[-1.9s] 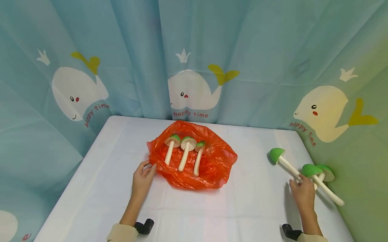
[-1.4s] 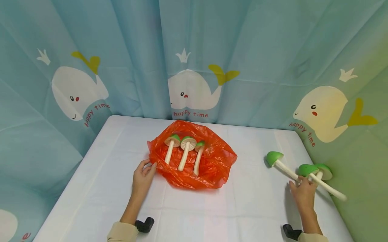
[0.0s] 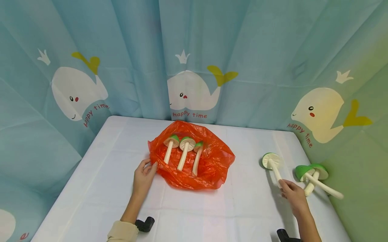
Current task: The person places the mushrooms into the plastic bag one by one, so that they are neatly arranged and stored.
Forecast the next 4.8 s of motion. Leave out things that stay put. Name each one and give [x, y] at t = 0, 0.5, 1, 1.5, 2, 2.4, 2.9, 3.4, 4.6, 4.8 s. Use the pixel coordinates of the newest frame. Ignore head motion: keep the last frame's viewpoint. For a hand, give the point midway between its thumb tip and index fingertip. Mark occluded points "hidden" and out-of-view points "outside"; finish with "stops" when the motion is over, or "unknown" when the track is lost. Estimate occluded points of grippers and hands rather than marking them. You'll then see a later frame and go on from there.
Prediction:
green-capped toy mushroom: [273, 167] [257, 159] [247, 146] [234, 141] [209, 137] [182, 149] [195, 148] [210, 144] [216, 153] [215, 153]
right hand: [280, 182] [265, 171] [251, 162] [235, 158] [210, 158] [185, 168] [194, 165] [208, 163] [213, 170] [212, 168]

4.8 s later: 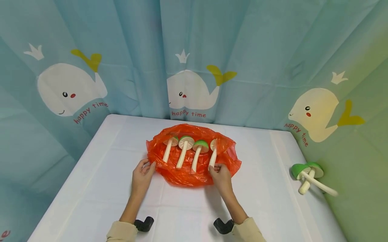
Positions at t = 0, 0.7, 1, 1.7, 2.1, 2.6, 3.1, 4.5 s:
green-capped toy mushroom: [215, 152] [213, 159] stops
green-capped toy mushroom: [311, 179] [311, 179] [311, 179] [311, 179] [311, 179] [311, 179] [309, 177] [302, 173]
left hand: [153, 162] [150, 162] [150, 163] [147, 163] [147, 161] [148, 161] [148, 162] [144, 164]
right hand: [211, 167] [207, 176] [207, 178] [209, 172] [219, 173] [256, 169] [317, 180] [313, 188]

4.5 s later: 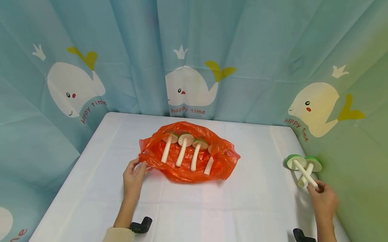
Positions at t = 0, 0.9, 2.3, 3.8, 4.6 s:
green-capped toy mushroom: [301, 169] [266, 142] [179, 150] [166, 162] [171, 155]
right hand: [313, 183] [273, 160] [190, 166] [179, 173] [180, 174]

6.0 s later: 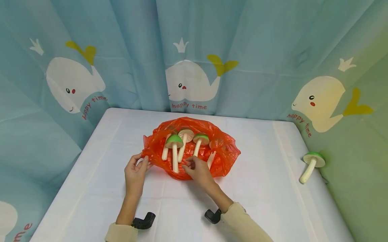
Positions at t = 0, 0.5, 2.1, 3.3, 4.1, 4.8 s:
green-capped toy mushroom: [312, 165] [312, 165] [312, 166] [292, 142] [236, 131] [192, 141]
right hand: [184, 165] [206, 155] [305, 182] [281, 161] [230, 155] [194, 161]

